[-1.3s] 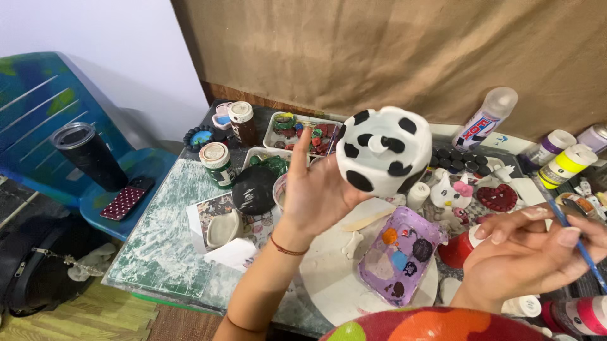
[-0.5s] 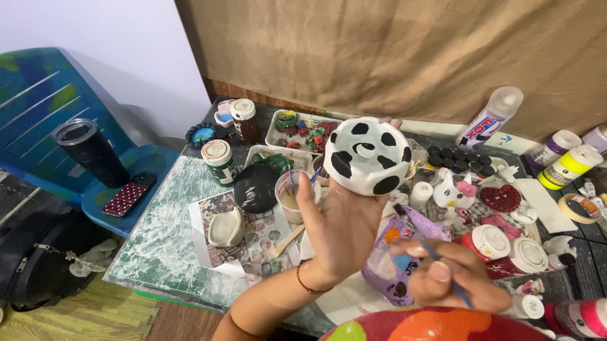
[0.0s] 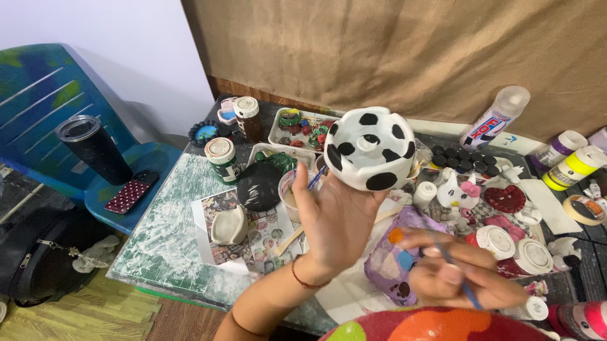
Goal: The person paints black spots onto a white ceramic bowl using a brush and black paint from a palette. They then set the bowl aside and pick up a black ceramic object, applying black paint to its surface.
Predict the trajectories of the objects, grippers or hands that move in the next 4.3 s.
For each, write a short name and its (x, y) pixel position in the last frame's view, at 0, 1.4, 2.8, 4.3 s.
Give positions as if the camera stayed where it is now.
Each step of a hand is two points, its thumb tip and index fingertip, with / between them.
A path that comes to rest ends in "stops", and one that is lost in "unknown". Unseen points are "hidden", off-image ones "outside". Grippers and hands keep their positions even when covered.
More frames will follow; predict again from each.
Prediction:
white ceramic bowl with black spots: (370, 150) (400, 169) stops
thin blue paintbrush: (457, 273) (423, 261) stops
left hand: (296, 160)/(365, 129) (321, 157)/(405, 159) (321, 164)/(398, 162) (322, 164)/(398, 161)
right hand: (460, 257)/(465, 245) (422, 273)/(450, 275) (429, 277)/(461, 279) (428, 268)/(455, 271)

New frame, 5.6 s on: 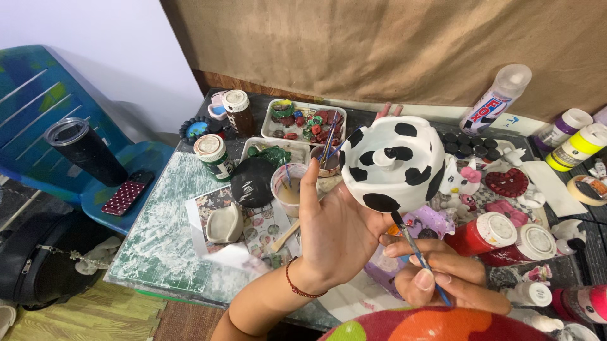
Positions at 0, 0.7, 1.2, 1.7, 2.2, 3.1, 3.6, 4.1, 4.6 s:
white ceramic bowl with black spots: (393, 164) (384, 163) (262, 231) (167, 237) (171, 224) (170, 233) stops
thin blue paintbrush: (421, 259) (430, 263) (378, 223) (211, 217) (205, 202) (187, 230) (453, 245) (489, 257) (477, 231)
purple paint palette tray: (408, 248) (408, 248) (408, 248) (408, 248) (408, 248) (408, 248) (408, 248) (408, 248) (429, 238)
left hand: (311, 161)/(390, 153) (305, 162)/(379, 141) (196, 241)/(251, 215) (113, 261)/(157, 227) (121, 239)/(163, 213) (91, 326)/(106, 294) (287, 261)/(285, 238) (423, 296)/(392, 224) (436, 292)/(407, 221)
right hand: (403, 258)/(417, 261) (436, 271)/(454, 262) (384, 234)/(369, 219) (194, 210)/(189, 213) (189, 195)/(189, 194) (158, 223)/(159, 229) (423, 237)/(432, 240) (489, 253)/(487, 256) (464, 228)/(468, 232)

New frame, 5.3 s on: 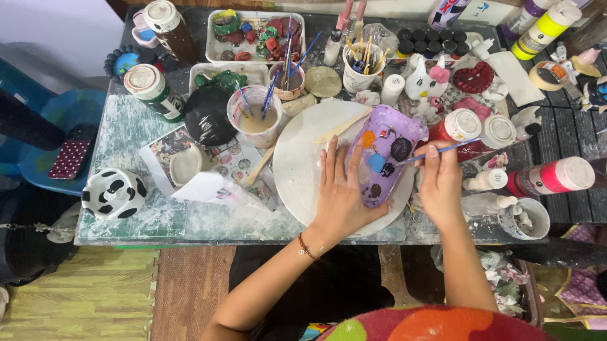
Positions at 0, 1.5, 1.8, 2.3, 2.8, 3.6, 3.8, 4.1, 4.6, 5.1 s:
thin blue paintbrush: (438, 152) (148, 162) outside (31, 122) (84, 110) (82, 119) (82, 119) (95, 116) (116, 97) (113, 118)
purple paint palette tray: (385, 155) (195, 176) (53, 159) (73, 129) (102, 118) (103, 127) (83, 124) (86, 131) (103, 125) (112, 133)
left hand: (389, 205)/(356, 140) (203, 252)/(111, 192) (87, 223)/outside (98, 173)/outside (115, 162)/(39, 111) (84, 127)/(54, 112) (82, 128)/(89, 129) (109, 121)/(115, 134) (131, 120)/(111, 101) (118, 75)/(97, 75)
right hand: (431, 147)/(426, 151) (246, 110)/(236, 87) (179, 102)/(173, 64) (161, 100)/(158, 68) (170, 95)/(167, 67) (118, 108)/(110, 83) (119, 121)/(129, 126) (133, 102)/(131, 77) (152, 113)/(126, 70) (122, 55)/(137, 52)

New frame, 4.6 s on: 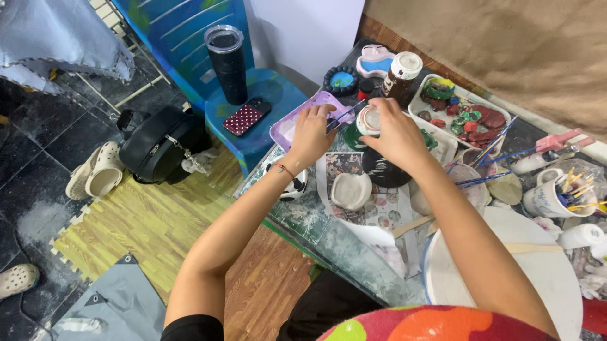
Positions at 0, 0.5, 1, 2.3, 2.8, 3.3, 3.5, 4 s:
thin blue paintbrush: (345, 113) (329, 127) stops
black scalloped ceramic dish with blue inside: (341, 81) (344, 81) (342, 80) (325, 59) (316, 48) (454, 118) (521, 162) outside
left hand: (334, 131)/(332, 110) (344, 92)/(328, 83) (349, 100)/(330, 56) (337, 65)/(302, 57) (318, 46)/(302, 47) (403, 115)/(471, 100) (463, 143)/(525, 135) (565, 201)/outside
right hand: (363, 140)/(373, 101) (384, 91)/(391, 92) (374, 87)/(378, 67) (406, 96)/(420, 59) (412, 106)/(428, 67) (416, 190)/(567, 94) (472, 229)/outside (600, 286)/outside

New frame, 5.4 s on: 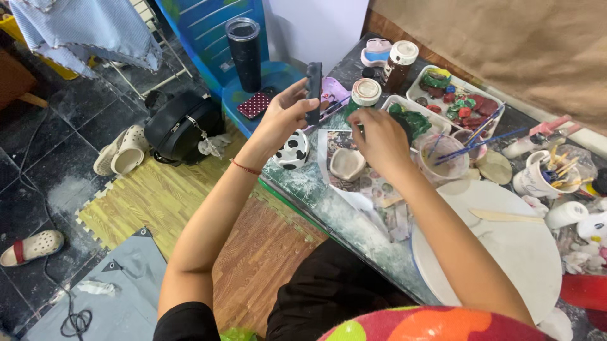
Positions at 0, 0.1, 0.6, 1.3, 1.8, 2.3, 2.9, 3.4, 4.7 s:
thin blue paintbrush: (336, 104) (336, 104) (336, 104) (336, 104) (336, 104) (336, 104) (336, 104) (502, 322) outside
purple paint palette tray: (324, 102) (324, 102) (319, 105) (315, 100) (307, 69) (491, 225) (498, 282) stops
black scalloped ceramic dish with blue inside: (314, 93) (307, 90) (291, 86) (256, 90) (271, 115) (373, 209) (446, 226) (454, 221) (457, 224)
left hand: (311, 103)/(310, 81) (309, 94)/(313, 80) (285, 93)/(293, 84) (251, 90)/(266, 87) (248, 120)/(289, 98) (346, 206)/(387, 194) (444, 245)/(447, 205) (459, 238)/(445, 199) (468, 251)/(443, 204)
right hand: (355, 127)/(353, 120) (348, 118)/(344, 114) (332, 100)/(335, 97) (312, 93)/(300, 81) (331, 65)/(301, 31) (531, 271)/(516, 182) (541, 335)/(587, 305) outside/(572, 337) outside

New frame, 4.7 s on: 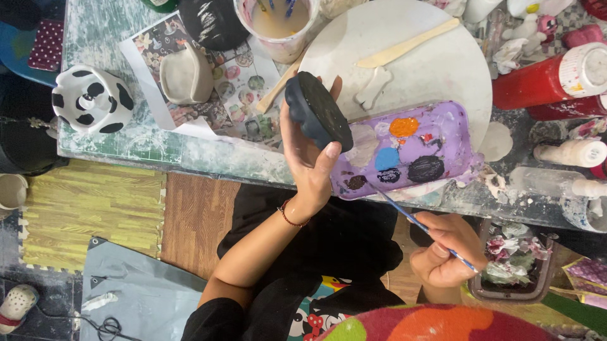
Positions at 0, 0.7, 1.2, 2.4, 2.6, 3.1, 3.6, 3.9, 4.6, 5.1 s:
thin blue paintbrush: (422, 226) (417, 233) (420, 231) (459, 219) (459, 218) outside (409, 23) (449, 216) (425, 235) (425, 235)
black scalloped ceramic dish with blue inside: (319, 112) (320, 111) (321, 111) (318, 112) (318, 109) (260, 127) (269, 115) (292, 115) (298, 117) (303, 117)
left hand: (339, 144)/(296, 90) (341, 143)/(297, 89) (341, 144)/(297, 90) (337, 143)/(295, 91) (336, 143)/(294, 91) (263, 158)/(253, 92) (277, 139)/(246, 92) (304, 141)/(277, 101) (316, 147)/(289, 109) (320, 149)/(292, 112)
right hand: (438, 235)/(452, 230) (429, 241)/(441, 235) (437, 242)/(445, 231) (487, 229)/(494, 221) (487, 230)/(504, 215) (391, 9)/(393, 10) (477, 32)/(468, 34) (487, 227)/(490, 215) (439, 242)/(442, 236) (434, 235)/(438, 236)

